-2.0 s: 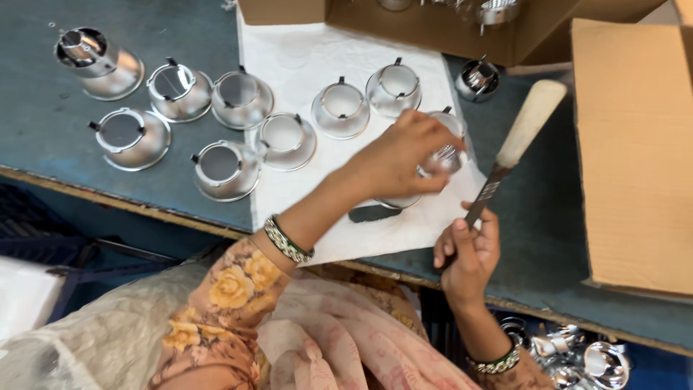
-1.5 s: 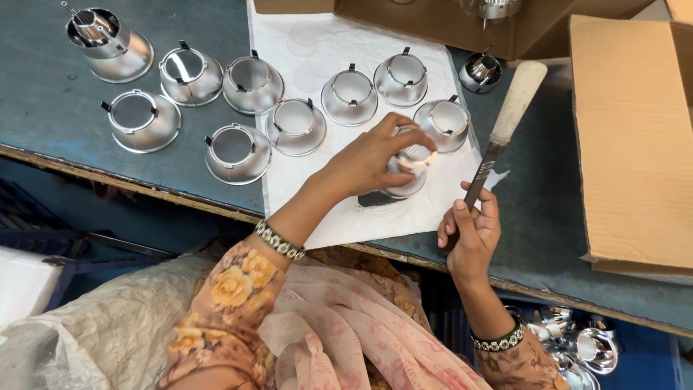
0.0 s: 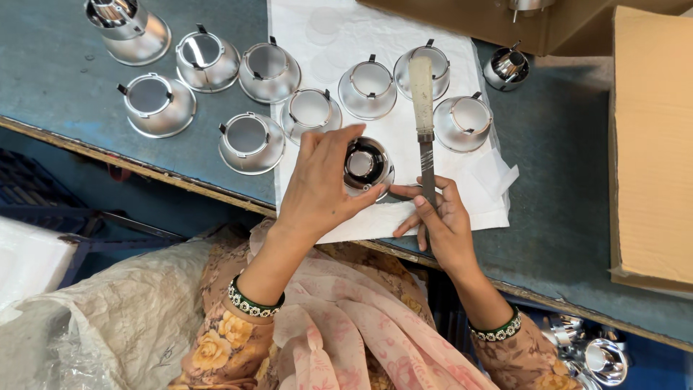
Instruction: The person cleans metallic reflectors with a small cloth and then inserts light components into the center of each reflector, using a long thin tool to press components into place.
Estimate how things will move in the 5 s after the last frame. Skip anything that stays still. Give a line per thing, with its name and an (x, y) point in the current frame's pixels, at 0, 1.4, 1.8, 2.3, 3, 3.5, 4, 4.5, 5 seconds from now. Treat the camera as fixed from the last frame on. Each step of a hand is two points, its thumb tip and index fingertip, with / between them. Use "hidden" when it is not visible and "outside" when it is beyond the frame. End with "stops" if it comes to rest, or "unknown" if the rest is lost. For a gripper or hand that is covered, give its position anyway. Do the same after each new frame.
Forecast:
metal file with cream handle: (426, 135) (431, 141) (433, 145) (447, 179) (435, 189) (440, 183) (445, 170) (436, 174) (474, 178)
silver cone reflector: (369, 177) (386, 180) (392, 181) (381, 173) (385, 172) (384, 172) (374, 167) (343, 173) (346, 180)
chrome light insert: (364, 164) (379, 160) (385, 167) (378, 164) (378, 164) (379, 162) (373, 158) (346, 161) (348, 167)
left hand: (381, 189)/(359, 129) (401, 186)/(388, 127) (403, 192)/(392, 140) (398, 199)/(353, 123) (404, 199)/(366, 132) (401, 193)/(366, 134) (395, 187)/(360, 117) (353, 193)/(326, 114) (366, 211)/(320, 126)
right hand: (419, 195)/(419, 182) (426, 202)/(427, 186) (432, 205)/(430, 189) (488, 222)/(480, 198) (465, 244)/(467, 207) (454, 249)/(455, 211) (445, 242)/(448, 202) (443, 241)/(443, 204) (468, 233)/(462, 207)

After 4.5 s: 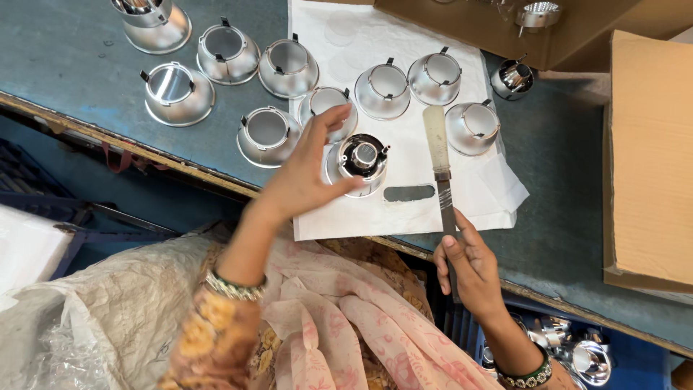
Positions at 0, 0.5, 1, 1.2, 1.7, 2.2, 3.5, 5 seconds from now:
metal file with cream handle: (442, 177) (479, 181) (435, 154) (474, 137) (432, 175) (437, 156) (489, 131) (541, 152)
silver cone reflector: (355, 170) (358, 177) (360, 175) (358, 175) (357, 178) (356, 180) outside outside
chrome light insert: (363, 157) (364, 163) (370, 164) (368, 162) (367, 166) (364, 166) outside hidden
silver cone reflector: (472, 127) (472, 127) (472, 127) (472, 127) (472, 127) (472, 127) (472, 127) (411, 171)
chrome light insert: (512, 79) (512, 79) (512, 79) (512, 79) (512, 79) (512, 79) (512, 79) (409, 157)
left hand: (366, 189)/(346, 113) (377, 207)/(339, 123) (380, 198)/(337, 134) (380, 197)/(338, 136) (367, 198)/(333, 136) (365, 199)/(336, 140) (458, 96)/(483, 28) (411, 193)/(425, 124)
right hand: (447, 239)/(447, 206) (472, 232)/(466, 208) (462, 212)/(459, 178) (460, 215)/(460, 177) (468, 210)/(460, 178) (467, 203)/(459, 185) (468, 181)/(453, 192) (511, 193)/(486, 201)

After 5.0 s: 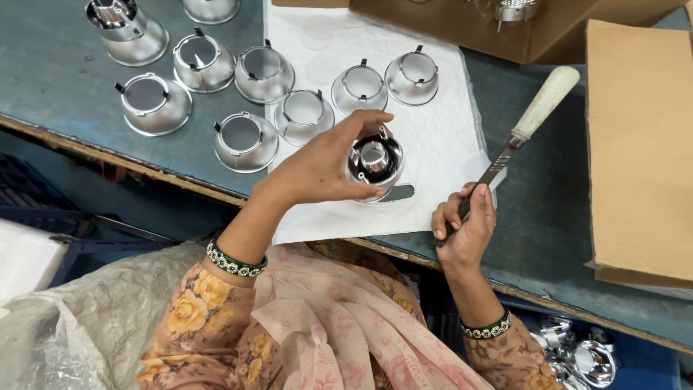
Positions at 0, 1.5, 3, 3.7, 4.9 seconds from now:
metal file with cream handle: (514, 143) (404, 122) (412, 125) (414, 126) (429, 198)
silver cone reflector: (376, 171) (335, 200) (345, 194) (348, 193) (362, 193)
chrome light insert: (374, 157) (331, 195) (343, 188) (346, 189) (366, 190)
left hand: (379, 193)/(388, 122) (346, 232)/(333, 159) (353, 224)/(354, 160) (354, 225)/(358, 164) (387, 209)/(354, 162)
right hand: (487, 187)/(463, 196) (368, 204)/(387, 185) (377, 198)/(392, 183) (380, 202)/(392, 185) (439, 266)/(441, 231)

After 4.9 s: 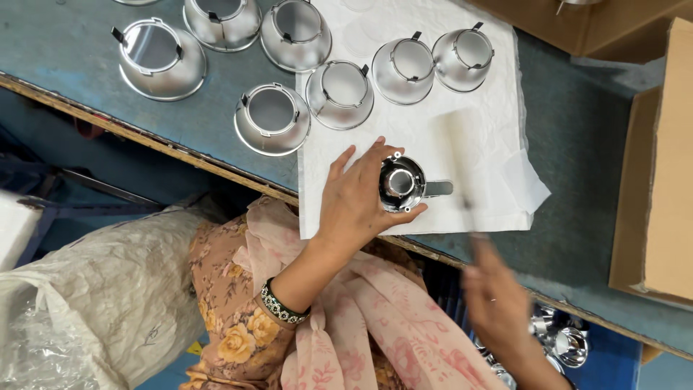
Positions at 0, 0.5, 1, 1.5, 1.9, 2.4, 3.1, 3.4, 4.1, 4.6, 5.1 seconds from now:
metal file with cream handle: (466, 197) (491, 190) (456, 187) (442, 179) (429, 176) (460, 150) (457, 192) (501, 190) (464, 185) (427, 189) (463, 184)
silver cone reflector: (397, 186) (398, 187) (389, 185) (375, 171) (372, 183) (372, 178) (400, 180) (389, 170) (391, 172) (371, 180) (373, 178)
chrome light insert: (400, 182) (400, 183) (392, 181) (381, 165) (379, 173) (377, 167) (411, 165) (391, 163) (396, 165) (381, 174) (383, 171)
left hand: (422, 206)/(394, 151) (417, 208)/(386, 145) (392, 212)/(405, 138) (410, 201)/(366, 117) (391, 204)/(364, 125) (389, 203)/(365, 130) (415, 210)/(411, 123) (417, 194)/(381, 132) (414, 195)/(380, 135) (384, 216)/(385, 142) (381, 215)/(379, 141)
right hand: (469, 270)/(475, 234) (483, 270)/(491, 235) (464, 256)/(464, 220) (465, 248)/(465, 214) (463, 235)/(463, 200) (464, 225)/(469, 192) (470, 267)/(471, 231) (477, 266)/(494, 228) (468, 256)/(475, 217) (491, 250)/(494, 220) (502, 245)/(501, 217)

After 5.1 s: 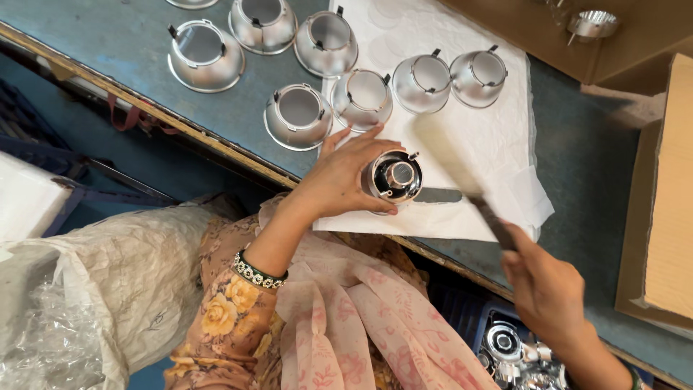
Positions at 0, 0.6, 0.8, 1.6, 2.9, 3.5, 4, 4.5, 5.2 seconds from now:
metal file with cream handle: (472, 195) (492, 136) (488, 133) (485, 133) (522, 176) (546, 153) (559, 151) (547, 154) (478, 147)
silver cone reflector: (388, 183) (367, 162) (149, 1) outside stops
chrome light insert: (398, 175) (350, 146) outside hidden hidden outside outside outside hidden
silver cone reflector: (478, 78) (478, 78) (478, 78) (478, 78) (478, 78) (479, 82) (452, 172) (399, 192) (399, 192)
chrome light insert: (592, 24) (592, 24) (592, 24) (592, 24) hidden (521, 0) (482, 94) (376, 157) (419, 116)
left hand: (393, 217)/(396, 148) (355, 187)/(343, 109) (149, 7)/outside outside (564, 56)/(608, 27) (486, 91)/(486, 39) (443, 191)/(451, 132) (383, 201)/(382, 148) (414, 146)/(400, 85)
right hand: (506, 255)/(506, 228) (474, 202)/(471, 185) (468, 198)/(466, 184) (471, 194)/(462, 183) (489, 215)/(480, 206) (506, 202)/(498, 191) (513, 201)/(507, 190) (496, 207)/(503, 195) (405, 225)/(439, 214)

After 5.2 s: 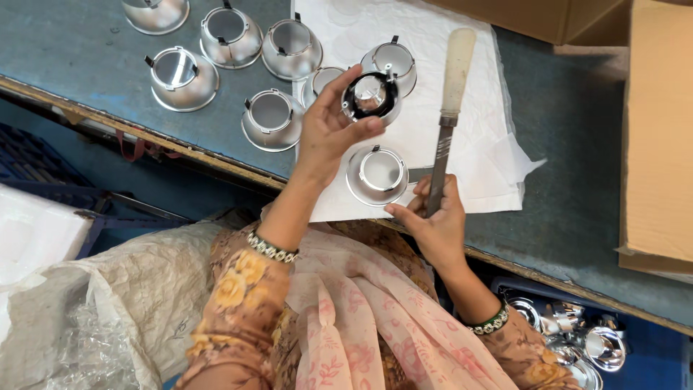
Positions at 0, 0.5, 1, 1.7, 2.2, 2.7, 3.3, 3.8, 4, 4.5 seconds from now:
metal file with cream handle: (448, 119) (434, 108) (446, 103) (432, 107) (427, 107) (432, 109) (437, 115) (416, 141) (428, 180) (484, 167)
silver cone reflector: (378, 174) (366, 183) (368, 181) (364, 176) (372, 171) (376, 171) (380, 173) (376, 159) (378, 164) (378, 166)
chrome light insert: (370, 96) (347, 123) (347, 134) (361, 163) (368, 154) (370, 151) (375, 152) (370, 146) (372, 152) (372, 156)
left hand: (380, 127)/(362, 72) (354, 143)/(332, 104) (356, 158)/(332, 116) (382, 203)/(361, 137) (394, 197)/(378, 135) (397, 195)/(382, 135) (399, 193)/(383, 139) (405, 182)/(374, 124) (407, 189)/(375, 127) (404, 190)/(375, 133)
right hand: (390, 205)/(421, 190) (396, 181)/(415, 173) (392, 178)/(421, 167) (392, 187)/(423, 171) (394, 188)/(419, 172) (398, 191)/(423, 175) (403, 194)/(429, 178) (433, 204)/(426, 191) (460, 240)/(457, 212) (486, 245)/(490, 210)

